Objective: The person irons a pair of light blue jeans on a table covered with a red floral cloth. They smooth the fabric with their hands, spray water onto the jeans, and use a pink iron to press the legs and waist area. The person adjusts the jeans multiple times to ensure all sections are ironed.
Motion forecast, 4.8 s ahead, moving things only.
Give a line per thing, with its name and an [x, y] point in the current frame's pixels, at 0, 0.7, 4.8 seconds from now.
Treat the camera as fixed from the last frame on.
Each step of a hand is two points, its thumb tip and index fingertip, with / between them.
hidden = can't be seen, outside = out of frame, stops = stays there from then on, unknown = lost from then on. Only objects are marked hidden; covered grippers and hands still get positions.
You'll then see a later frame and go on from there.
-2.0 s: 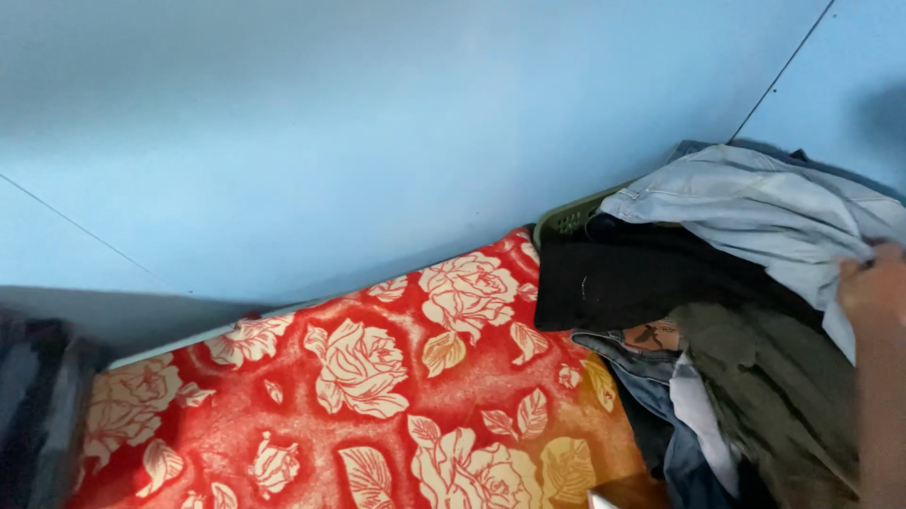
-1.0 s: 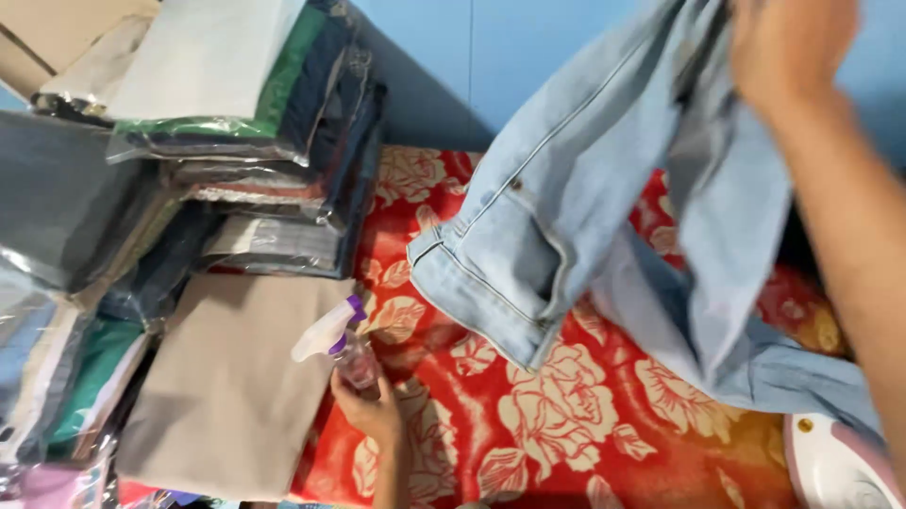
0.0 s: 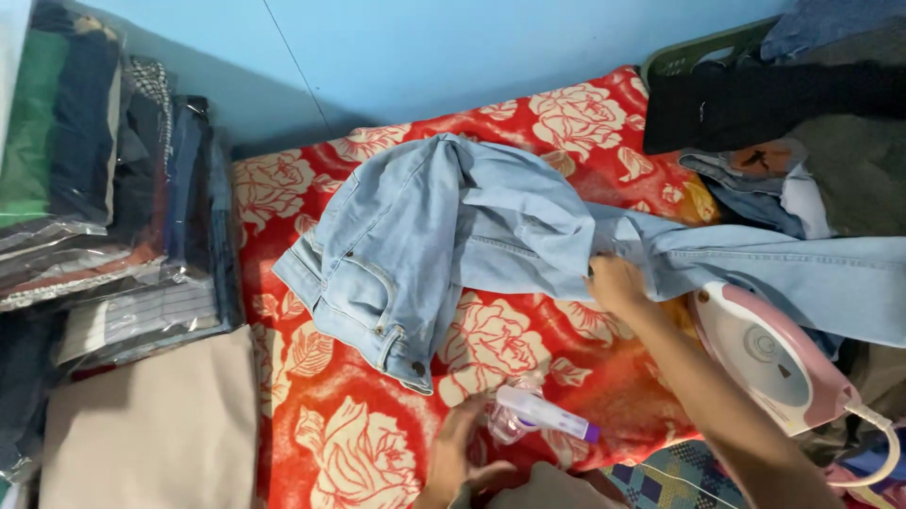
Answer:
light blue jeans: [488, 240] [483, 230] [425, 278]
clear spray bottle with purple nozzle: [524, 416] [542, 408] [542, 408]
left hand: [499, 452]/[480, 396] [320, 329]/[306, 344] [185, 333]/[139, 389]
right hand: [585, 276]/[593, 266] [699, 217]/[690, 202] unknown

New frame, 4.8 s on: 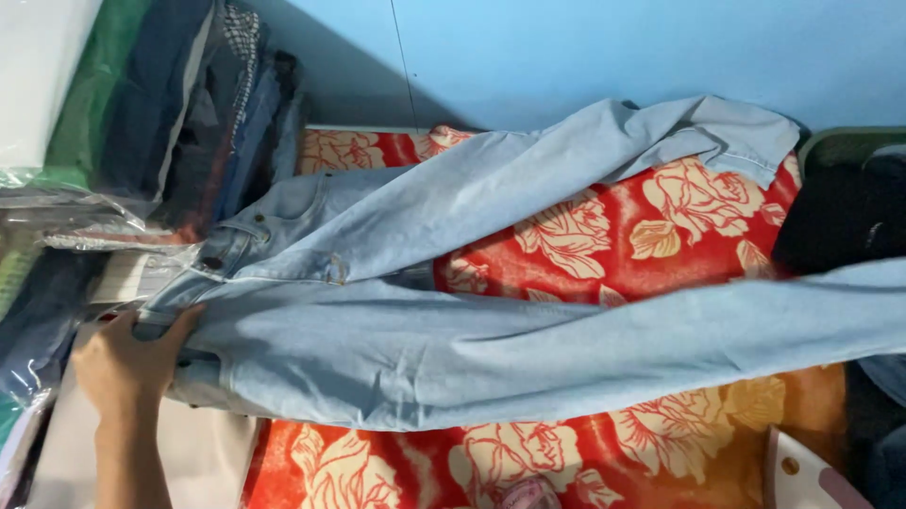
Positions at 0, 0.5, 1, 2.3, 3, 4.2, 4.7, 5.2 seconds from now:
light blue jeans: [453, 318] [475, 332] [481, 311] [483, 307] [475, 301] [454, 297] stops
clear spray bottle with purple nozzle: [531, 496] [531, 496] [531, 496] [531, 496] [531, 496] outside outside [506, 476]
left hand: [201, 307]/[142, 352] [351, 305]/[363, 291] [413, 292]/[390, 247] [366, 414]/[364, 369] [402, 275]/[380, 270] [441, 463]/[436, 426] outside/[477, 488] outside

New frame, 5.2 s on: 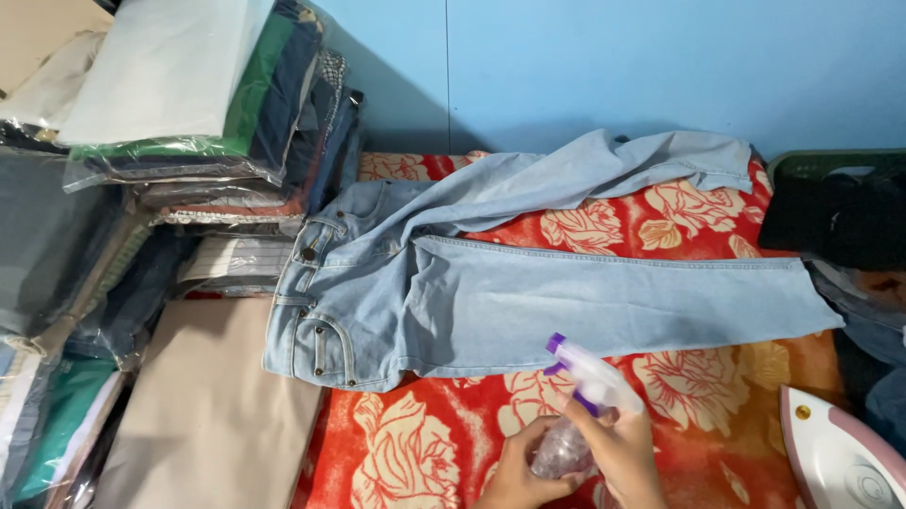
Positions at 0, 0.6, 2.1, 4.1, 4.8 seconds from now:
light blue jeans: [510, 276] [510, 276] [510, 276] [510, 276] [457, 287]
clear spray bottle with purple nozzle: [578, 417] [562, 442] [565, 460] hidden hidden
left hand: [582, 474]/[575, 425] [401, 399]/[399, 398] [435, 431]/[438, 427] [373, 371]/[385, 384] [275, 334]/[262, 316]
right hand: [559, 397]/[572, 375] [530, 423]/[535, 416] [521, 460]/[518, 433] [880, 273]/outside [540, 359]/[517, 363]

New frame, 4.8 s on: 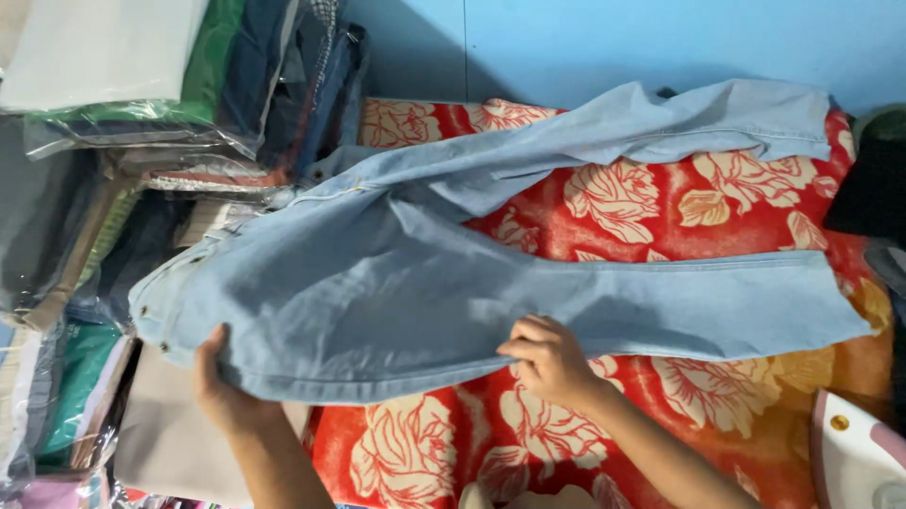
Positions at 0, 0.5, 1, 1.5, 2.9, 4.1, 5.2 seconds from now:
light blue jeans: [439, 269] [454, 301] [442, 304] [438, 313] [434, 300] [447, 314] [444, 306]
left hand: [221, 325]/[215, 300] [247, 347]/[217, 371] [274, 369]/[247, 389] [346, 336]/[339, 333] [558, 385]/[534, 320] [485, 429]/[478, 355] [619, 350]/[593, 295]
right hand: [525, 350]/[499, 354] [643, 301]/[653, 284] [550, 133]/[543, 123] [628, 184]/[641, 170] [802, 285]/[829, 291] [816, 291]/[839, 306] [775, 281]/[813, 265]

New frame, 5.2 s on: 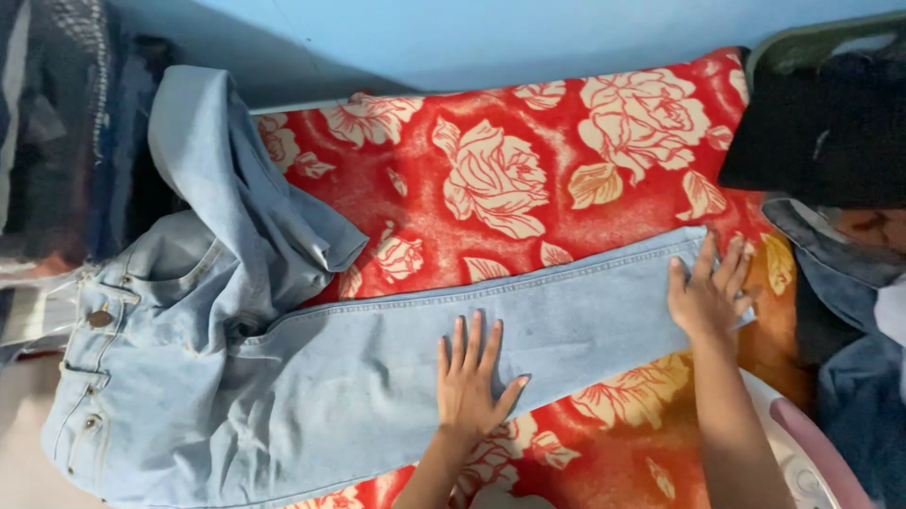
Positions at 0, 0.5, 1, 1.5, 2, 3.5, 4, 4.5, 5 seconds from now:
pink and white iron: [800, 452] [800, 452] [787, 492] outside [405, 405] [389, 414] [384, 375] [386, 370] [393, 363]
left hand: [519, 371]/[486, 316] [544, 386]/[519, 335] [431, 402]/[393, 363] [350, 415]/[319, 389] [327, 423]/[309, 396] [364, 399]/[334, 366] [368, 395]/[327, 364] [363, 391]/[327, 360] [355, 391]/[327, 360]
right hand: [677, 261]/[714, 235] [689, 272]/[731, 246] [807, 431]/[803, 421] [510, 408]/[556, 417] [396, 334]/[412, 327] [378, 360]/[392, 332] [369, 316]/[390, 287] [372, 317]/[393, 288] [384, 300]/[409, 291]

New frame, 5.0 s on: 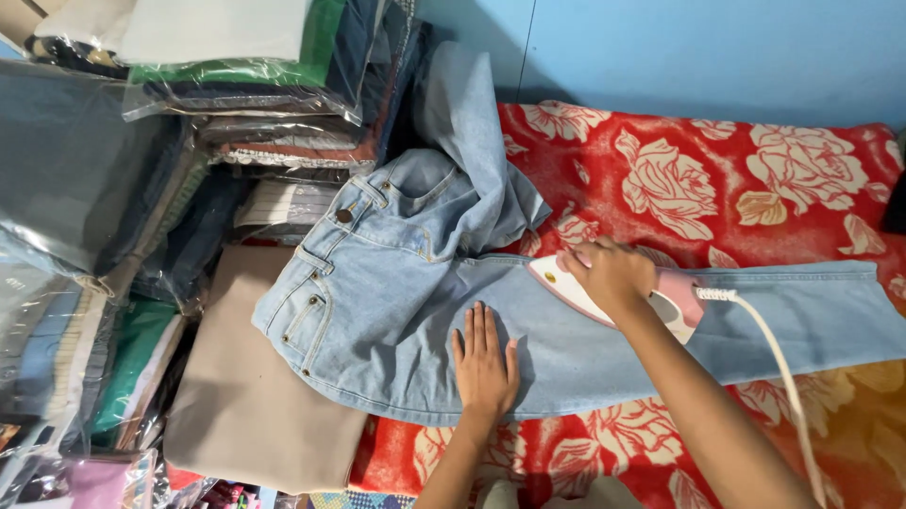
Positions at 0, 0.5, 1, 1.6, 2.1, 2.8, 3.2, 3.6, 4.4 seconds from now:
pink and white iron: [623, 291] [636, 327] [639, 336] [594, 314] [573, 322] [599, 340] [691, 317] [720, 310] [704, 310]
left hand: [512, 342]/[488, 309] [508, 344]/[489, 310] [509, 344]/[486, 311] [505, 341]/[482, 310] [488, 343]/[475, 312] [496, 349]/[481, 314] [552, 339]/[529, 300] [564, 344]/[542, 300] [563, 342]/[542, 300]
right hand: [559, 262]/[578, 261] [573, 324]/[583, 313] [578, 341]/[589, 330] [534, 281]/[549, 275] [510, 324]/[520, 310] [538, 358]/[546, 341] [634, 287]/[651, 285] [669, 269]/[691, 276] [655, 271]/[678, 278]

